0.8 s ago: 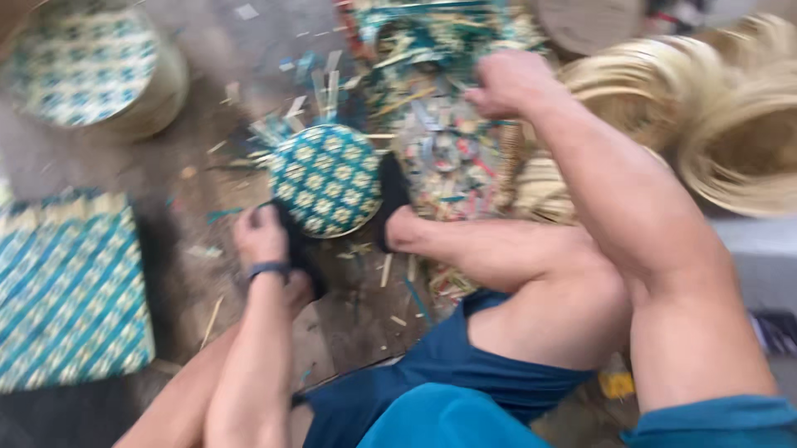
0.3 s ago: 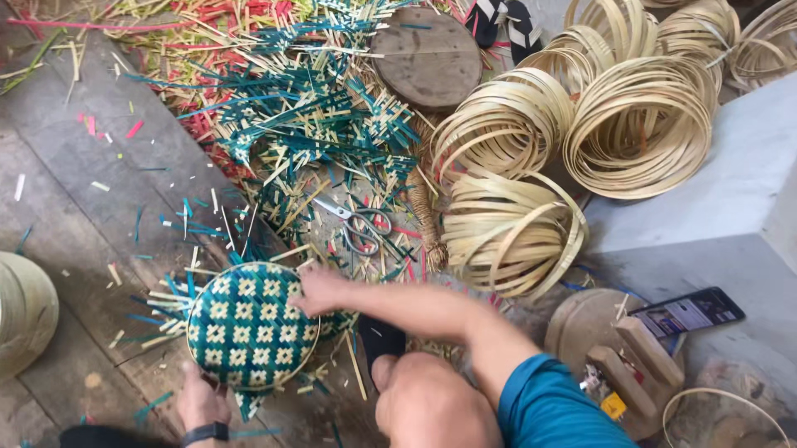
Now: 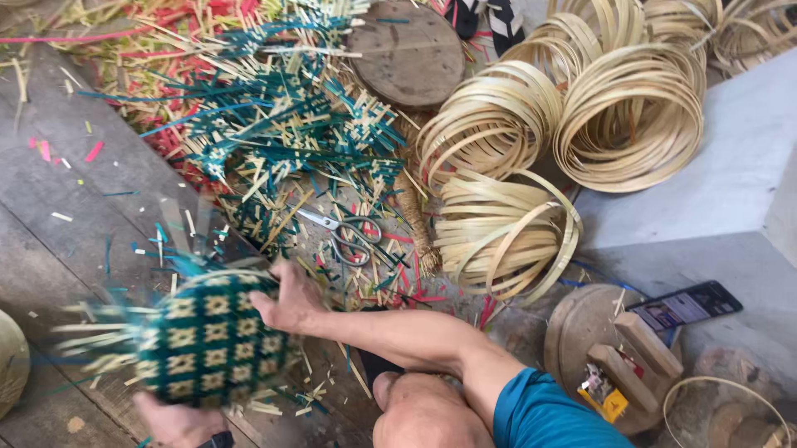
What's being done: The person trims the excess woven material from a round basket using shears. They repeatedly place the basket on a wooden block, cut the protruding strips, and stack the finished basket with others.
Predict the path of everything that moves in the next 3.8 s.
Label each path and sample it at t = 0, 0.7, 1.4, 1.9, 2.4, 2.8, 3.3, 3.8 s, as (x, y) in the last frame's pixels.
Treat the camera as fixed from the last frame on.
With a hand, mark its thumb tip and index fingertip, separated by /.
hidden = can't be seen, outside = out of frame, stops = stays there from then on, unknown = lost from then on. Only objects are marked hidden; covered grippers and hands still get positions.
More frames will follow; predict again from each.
round teal woven basket piece on wooden disc: (214, 339) (257, 344) (241, 361) (241, 361) (237, 360) (242, 358) (249, 354) (252, 353)
metal shears: (340, 231) (340, 231) (344, 251) (355, 248) (380, 298) (334, 305) (338, 288) (333, 289)
left hand: (154, 381)/(178, 368) (199, 382)/(192, 388) (290, 351)/(217, 334) (291, 355)/(228, 327) (294, 339)/(221, 332) (293, 345)/(230, 328) (299, 359)/(251, 324) (301, 366)/(259, 323)
right hand: (259, 293)/(280, 275) (298, 285)/(308, 266) (350, 268)/(356, 250) (367, 278)/(376, 251) (374, 313)/(383, 293) (339, 315)/(356, 301) (337, 290)/(348, 276) (339, 301)/(351, 290)

